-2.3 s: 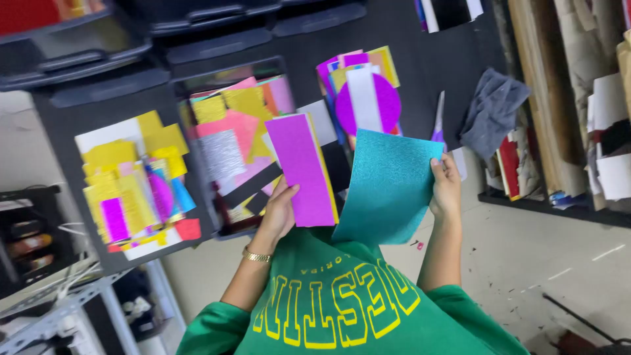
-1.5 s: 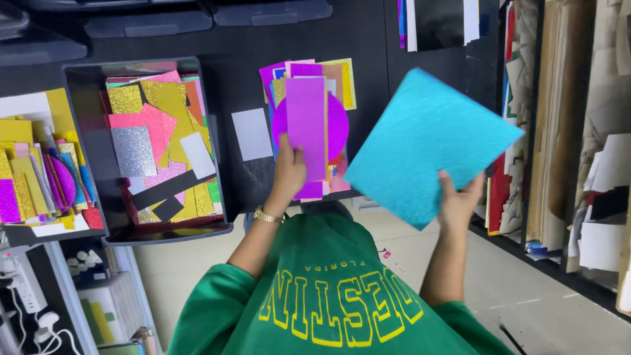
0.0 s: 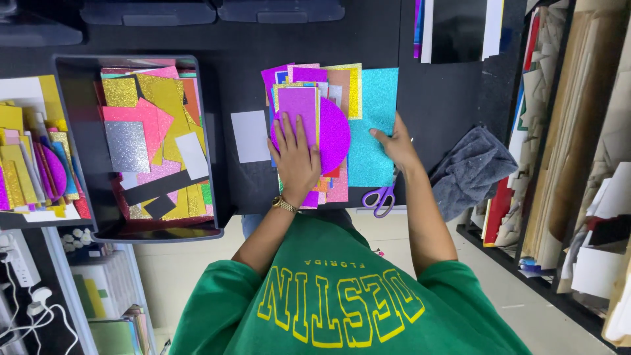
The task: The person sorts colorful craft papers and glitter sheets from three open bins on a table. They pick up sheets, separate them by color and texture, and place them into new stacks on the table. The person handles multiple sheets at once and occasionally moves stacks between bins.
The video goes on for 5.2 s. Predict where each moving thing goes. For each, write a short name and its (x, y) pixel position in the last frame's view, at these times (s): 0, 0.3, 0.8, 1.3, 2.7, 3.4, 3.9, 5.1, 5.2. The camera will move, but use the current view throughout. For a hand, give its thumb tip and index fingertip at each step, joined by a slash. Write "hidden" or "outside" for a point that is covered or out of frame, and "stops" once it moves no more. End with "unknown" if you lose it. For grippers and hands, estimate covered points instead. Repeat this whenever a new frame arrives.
large teal glitter sheet: (369, 126) (369, 127) (362, 140) (353, 164) stops
large pink and orange sheets: hidden hidden hidden hidden (92, 119) outside (55, 154) (47, 170) (75, 162)
stack of assorted craft papers: (158, 143) (158, 143) (158, 143) (158, 143) (137, 150) (73, 155) (88, 143) (98, 147) (113, 151)
left hand: (314, 145)/(299, 115) (304, 152)/(278, 120) (293, 151)/(267, 129) (288, 148)/(260, 125) (102, 197)/(83, 162) outside outside outside outside
right hand: (370, 130)/(380, 106) (375, 126)/(381, 107) (358, 123)/(365, 113) (361, 119)/(359, 115) (79, 120)/(80, 101) outside/(13, 159) (60, 172)/(81, 144) (102, 196)/(64, 178) (105, 174)/(93, 161)

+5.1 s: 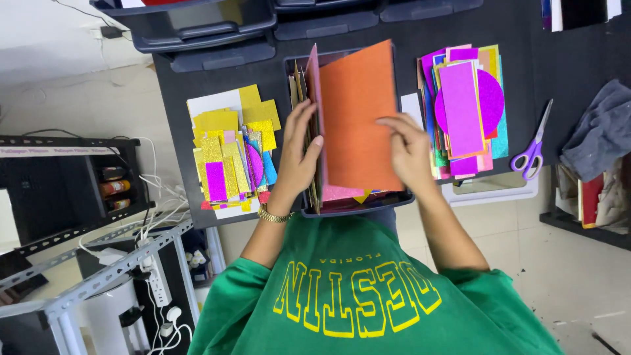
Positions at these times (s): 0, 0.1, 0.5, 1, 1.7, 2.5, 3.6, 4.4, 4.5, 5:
large pink and orange sheets: (355, 120) (351, 121) (400, 105) (493, 113) (455, 108) (588, 92) (519, 96) (509, 98) stops
stack of assorted craft papers: (304, 133) (312, 137) (334, 136) (340, 134) stops
left hand: (321, 137)/(318, 106) (329, 143)/(333, 116) (340, 142)/(343, 118) (412, 133)/(417, 107) (413, 144)/(404, 125) (521, 98)/(520, 69) (512, 99)/(509, 69) (478, 130)/(451, 112) (472, 123)/(449, 108) (471, 104)/(446, 91)
right hand: (400, 136)/(375, 122) (383, 125)/(363, 119) (431, 119)/(424, 115) (552, 142)/(578, 127) (502, 120)/(504, 119) (578, 131)/(614, 125) (545, 113)/(545, 88) (532, 109)/(535, 93) (532, 109)/(535, 93) (524, 107)/(527, 91)

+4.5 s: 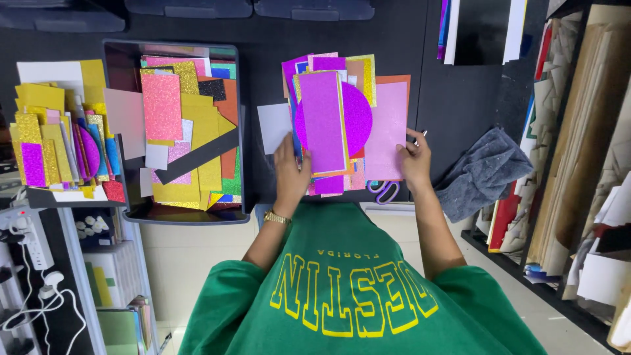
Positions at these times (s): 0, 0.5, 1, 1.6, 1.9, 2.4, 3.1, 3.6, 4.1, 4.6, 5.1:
large pink and orange sheets: (385, 128) (380, 126) (374, 130) (375, 143) (375, 143) (375, 143) hidden hidden hidden hidden hidden
blue glitter card with white back: (275, 127) (275, 127) (275, 127) (276, 120) (275, 122) (285, 126) (338, 164) outside outside outside outside
purple-handled scissors: (389, 184) (389, 184) (389, 184) (401, 183) (398, 180) (412, 174) (420, 172) stops
coral pink glitter square: hidden hidden hidden hidden hidden hidden hidden hidden hidden (104, 115) (37, 182)
left hand: (311, 154)/(291, 132) (309, 134)/(288, 114) (311, 136)/(288, 114) (289, 143)/(256, 119) (284, 145)/(252, 125) (282, 145)/(268, 131) (314, 191)/(313, 194) (3, 205)/outside (3, 170)/outside (29, 176)/(21, 159) (26, 181)/(17, 160)
right hand: (398, 146)/(403, 130) (388, 142)/(393, 126) (375, 149)/(380, 132) (396, 166)/(401, 153) (392, 181)/(393, 172) (410, 168)/(405, 159) (363, 168)/(358, 165) (339, 146)/(334, 146) (134, 148)/(135, 132) (123, 119)/(121, 112) (59, 141)/(97, 123)

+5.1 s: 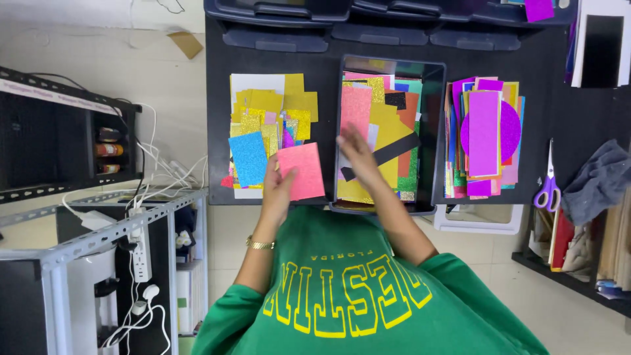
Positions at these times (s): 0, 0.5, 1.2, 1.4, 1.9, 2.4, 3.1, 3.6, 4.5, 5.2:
coral pink glitter square: (301, 172) (313, 158) (313, 165) (293, 165) (273, 169) hidden hidden hidden hidden hidden
silver glitter square: hidden (359, 138) (316, 169) (296, 168) (276, 172) (307, 174) hidden hidden hidden hidden
coral pink glitter rectangle: (355, 110) (355, 110) (355, 110) (355, 110) (369, 110) (329, 153) (305, 165) (273, 159) (296, 145) (296, 143)
gold glitter card: hidden hidden hidden hidden hidden (365, 124) (365, 124) (368, 120) (298, 165) (287, 164)
gold glitter card: hidden hidden hidden hidden hidden hidden hidden hidden (381, 123) (366, 121)
left hand: (295, 170)/(286, 152) (303, 163)/(294, 145) (319, 173)/(298, 163) (304, 171)/(268, 166) (281, 179)/(246, 176) (304, 166)/(289, 152) (321, 177)/(284, 170) (285, 172)/(254, 163) (307, 168)/(287, 150) (291, 172)/(280, 154)
right hand: (339, 135)/(349, 123) (375, 149)/(379, 142) (338, 172)/(336, 153) (351, 143)/(355, 128) (368, 119)/(381, 106) (341, 159)/(340, 150) (347, 150)/(332, 141) (363, 131)/(380, 101) (317, 155)/(328, 143) (365, 114)/(367, 112)

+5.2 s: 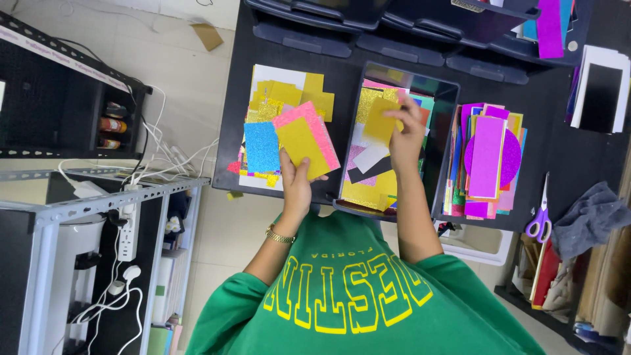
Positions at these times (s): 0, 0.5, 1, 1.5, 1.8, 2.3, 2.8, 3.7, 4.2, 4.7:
coral pink glitter rectangle: (309, 136) (337, 140) (314, 138) (313, 142) (329, 140) (333, 132) (318, 135) (332, 123) (343, 137) (353, 143)
gold glitter card: (303, 149) (331, 147) (306, 142) (305, 145) (321, 144) (326, 131) (309, 134) hidden hidden hidden
gold glitter card: (383, 120) (332, 162) (310, 159) (309, 160) (325, 157) hidden hidden hidden hidden hidden
small teal glitter card with white back: (371, 157) (369, 157) (368, 158) (386, 153) (380, 140) (328, 151) (312, 155) (325, 137) (332, 162) hidden
lilac pink glitter square: hidden hidden (371, 158) (371, 158) (371, 158) (371, 158) (364, 161) (352, 160) (372, 177) (358, 183)
left hand: (303, 159)/(295, 141) (328, 163)/(329, 143) (307, 161)/(303, 143) (306, 164)/(303, 146) (318, 159)/(317, 142) (327, 156)/(314, 134) (309, 154)/(306, 139) (320, 158)/(316, 141) (320, 154)/(332, 147) (344, 175)/(341, 157)
right hand: (381, 116)/(384, 113) (346, 154)/(328, 155) (368, 157)/(384, 128) (400, 145)/(404, 138) (391, 154)/(391, 155) (329, 186)/(329, 190) (366, 170)/(377, 146) (360, 160)/(369, 156) (376, 160)/(381, 152) (358, 162)/(358, 154)

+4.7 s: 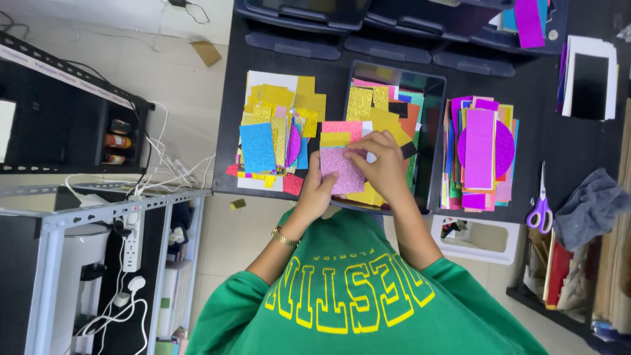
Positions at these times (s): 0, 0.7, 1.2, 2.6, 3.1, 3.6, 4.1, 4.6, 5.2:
coral pink glitter rectangle: (341, 138) (267, 214) outside (227, 153) (299, 140) (290, 137) (259, 151) (255, 122) (275, 115)
lilac pink glitter square: (342, 170) (305, 218) hidden (258, 169) (322, 164) (313, 163) (286, 173) (262, 146) (275, 138)
silvery white glitter sheets: (363, 137) (363, 137) (363, 137) (367, 139) (429, 117) (420, 117) (404, 129) (413, 137) (406, 145)
left hand: (335, 170)/(331, 153) (293, 226)/(269, 228) (303, 215)/(283, 216) (250, 177)/(224, 170) (308, 171)/(293, 157) (300, 170)/(285, 156) (275, 181)/(261, 170) (253, 149)/(245, 133) (324, 126)/(307, 104)
right hand: (346, 155)/(346, 147) (358, 234)/(354, 230) (353, 221)/(347, 218) (372, 135)/(385, 121) (448, 109)/(456, 100) (443, 107)/(448, 102) (412, 114)/(416, 107) (424, 121)/(426, 114) (423, 128)/(428, 119)

